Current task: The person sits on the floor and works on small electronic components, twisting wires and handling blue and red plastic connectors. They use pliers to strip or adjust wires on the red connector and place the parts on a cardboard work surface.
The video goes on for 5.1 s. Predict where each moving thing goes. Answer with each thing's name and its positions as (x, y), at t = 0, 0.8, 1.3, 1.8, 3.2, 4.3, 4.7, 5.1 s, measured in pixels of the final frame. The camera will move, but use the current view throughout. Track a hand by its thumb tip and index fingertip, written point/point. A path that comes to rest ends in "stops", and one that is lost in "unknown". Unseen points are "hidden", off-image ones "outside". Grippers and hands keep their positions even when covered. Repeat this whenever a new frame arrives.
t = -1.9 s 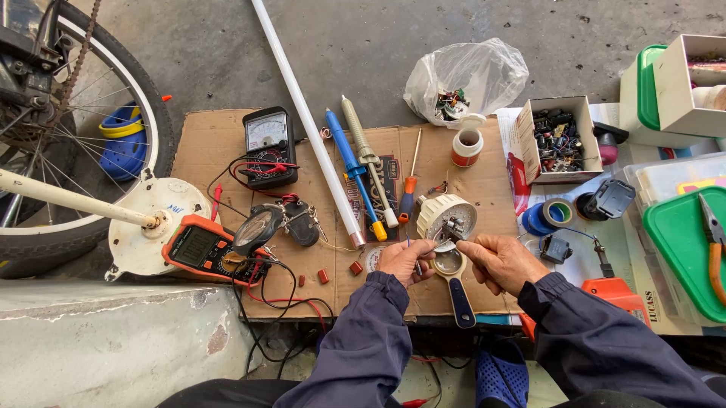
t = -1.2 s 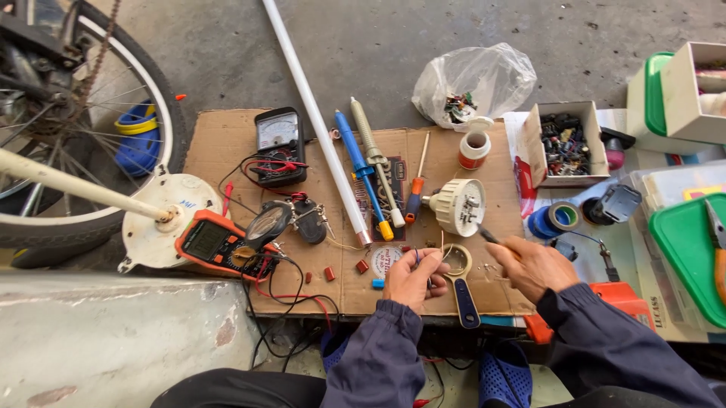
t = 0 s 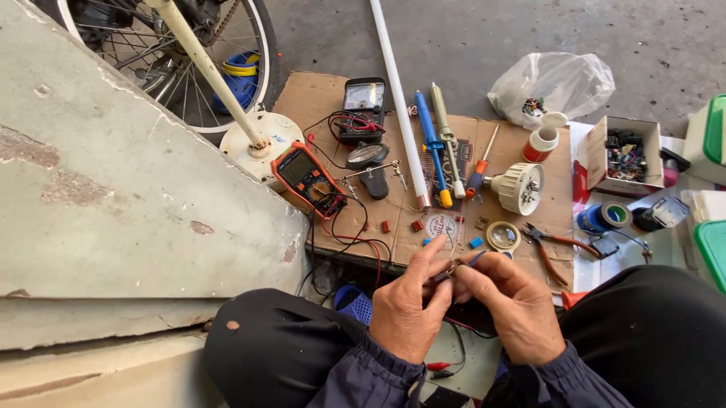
small circuit board with wires: (447, 272) (452, 258) (448, 260) (446, 261) (442, 270) (434, 268) (436, 269) (441, 270)
left hand: (444, 284)/(444, 236) (444, 264)/(441, 249) (440, 262)/(437, 248) (433, 262)/(433, 254) (435, 267)/(438, 260) (422, 264)/(430, 255) (425, 267)/(431, 260) (430, 269)/(434, 262)

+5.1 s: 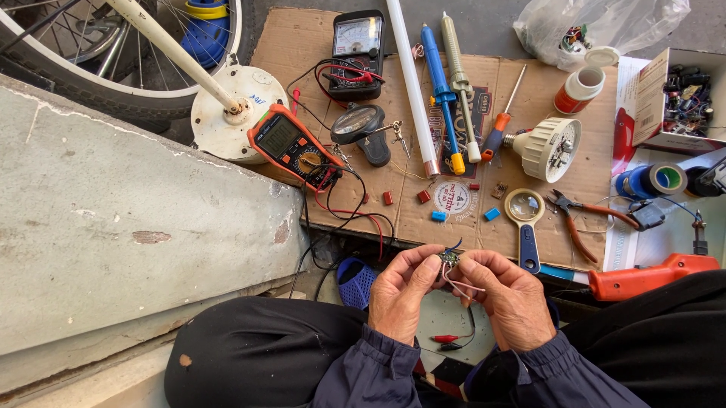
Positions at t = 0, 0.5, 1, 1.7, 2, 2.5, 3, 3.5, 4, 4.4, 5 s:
left hand: (435, 262)/(440, 250) (457, 280)/(448, 246) (446, 266)/(448, 264) (448, 269)/(446, 260) (449, 271)/(448, 265) (447, 271)/(448, 267) (446, 272)/(447, 267) (447, 273)/(445, 274) (446, 274)/(446, 272) (450, 279)/(453, 276) (452, 278)/(455, 274)
right hand: (465, 261)/(458, 266) (467, 261)/(463, 267) (469, 260)/(462, 267) (470, 259)/(462, 266) (470, 258)/(463, 267) (471, 258)/(461, 257) (467, 263)/(460, 263) (466, 264)/(457, 263) (470, 270)/(458, 269) (471, 275)/(463, 280) (472, 274)/(464, 280)

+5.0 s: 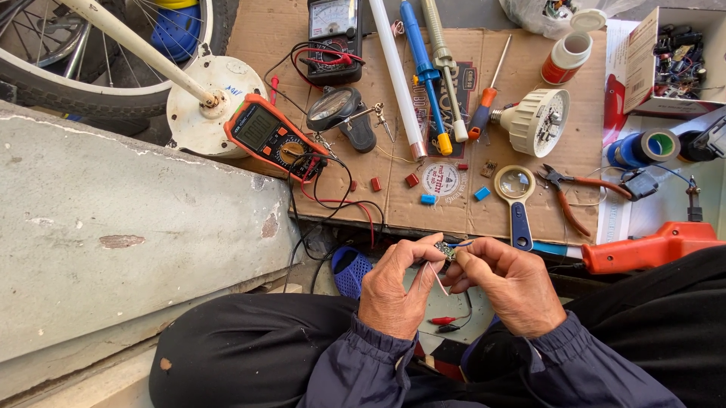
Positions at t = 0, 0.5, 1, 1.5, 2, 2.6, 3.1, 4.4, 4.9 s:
left hand: (437, 262)/(439, 258) (438, 261)/(437, 258) (440, 263)/(440, 259) (439, 260)/(440, 257) (438, 268)/(446, 264) (439, 268)/(445, 262) (452, 268)/(450, 267) (447, 261)/(444, 256) (439, 262)/(438, 242)
right hand: (459, 257)/(452, 264) (460, 260)/(455, 261) (463, 257)/(458, 259) (463, 255)/(459, 250) stops

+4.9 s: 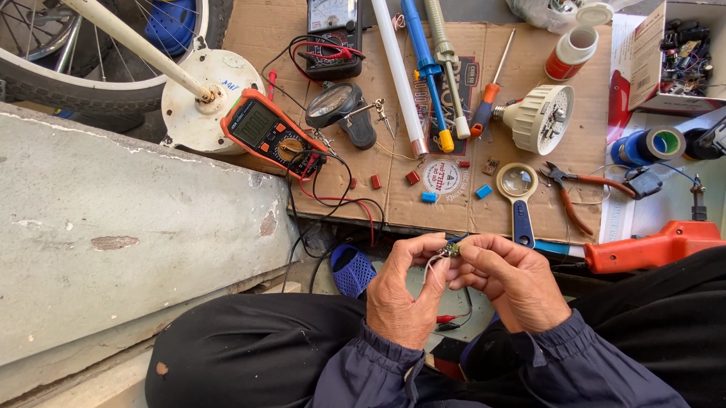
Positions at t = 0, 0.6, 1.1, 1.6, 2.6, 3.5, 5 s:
left hand: (441, 263)/(440, 242) (438, 264)/(447, 238) (443, 264)/(453, 238) (443, 264)/(453, 237) (444, 263)/(449, 237) (448, 270)/(456, 243) (435, 249)/(439, 250)
right hand: (467, 250)/(459, 249) (464, 263)/(455, 266) (467, 262)/(456, 265) (463, 261)/(455, 266) (466, 257)/(456, 260) (469, 259)/(462, 268) (458, 256)/(457, 243)

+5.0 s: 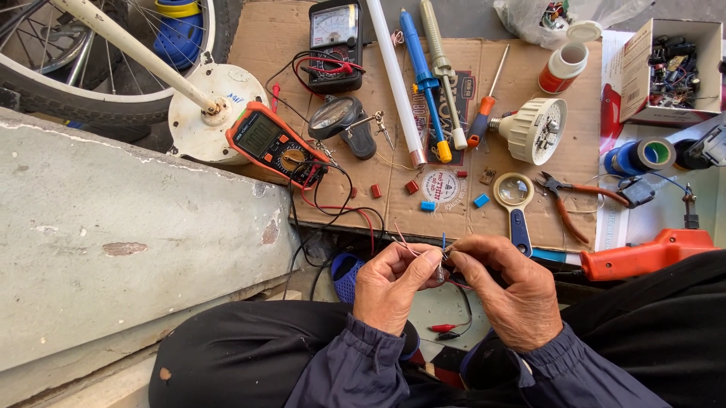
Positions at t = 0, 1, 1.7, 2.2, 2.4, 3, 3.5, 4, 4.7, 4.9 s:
small circuit board with wires: (444, 262) (437, 255) (434, 255) (446, 250) (444, 253) (432, 257) (436, 277) (443, 289) (418, 247) (416, 244)
left hand: (434, 256)/(438, 257) (425, 252)/(432, 253) (423, 249)/(434, 255) (429, 252)/(439, 241) (425, 249)/(434, 247) (420, 248)/(433, 243) (431, 269)/(436, 278) (436, 277)/(440, 289) (407, 244)/(414, 243) (403, 242)/(410, 241)
right hand: (456, 262)/(456, 249) (472, 246)/(462, 242) (453, 260)/(448, 262) (464, 252)/(454, 254) (461, 257)/(450, 249) (452, 266)/(442, 261) (436, 248)/(422, 246) (437, 254)/(435, 260) (464, 246)/(454, 267) (446, 256)/(438, 250)

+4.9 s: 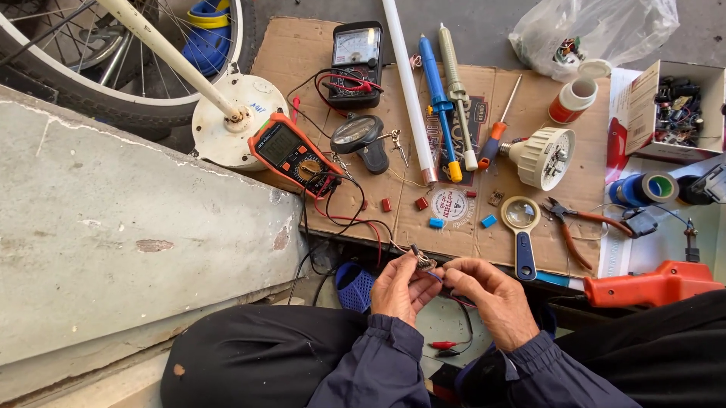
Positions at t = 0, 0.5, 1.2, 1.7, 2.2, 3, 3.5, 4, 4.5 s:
small circuit board with wires: (424, 261) (427, 258) (426, 259) (400, 255) (397, 248) (417, 220) (416, 214) stops
small blue plastic connector: (437, 222) (437, 222) (437, 222) (437, 222) (437, 222) (437, 222) (436, 228) (444, 231) (465, 239)
small blue plastic connector: (488, 221) (488, 221) (488, 221) (488, 221) (488, 221) (488, 221) (486, 221) (479, 230) (495, 239)
left hand: (411, 258)/(417, 257) (408, 255)/(424, 257) (428, 269)/(430, 261) (403, 263)/(403, 257) (400, 253)/(400, 252) (420, 229)/(420, 229) (442, 238)/(426, 234) (444, 243)/(442, 234) (466, 242)/(459, 231)
right hand: (453, 274)/(445, 268) (443, 278)/(444, 285) (440, 284)/(437, 289) (452, 275)/(439, 264) (463, 249)/(458, 257) (464, 239)/(466, 236) (481, 230)/(497, 215) (473, 237)/(482, 232) (487, 251)/(494, 239)

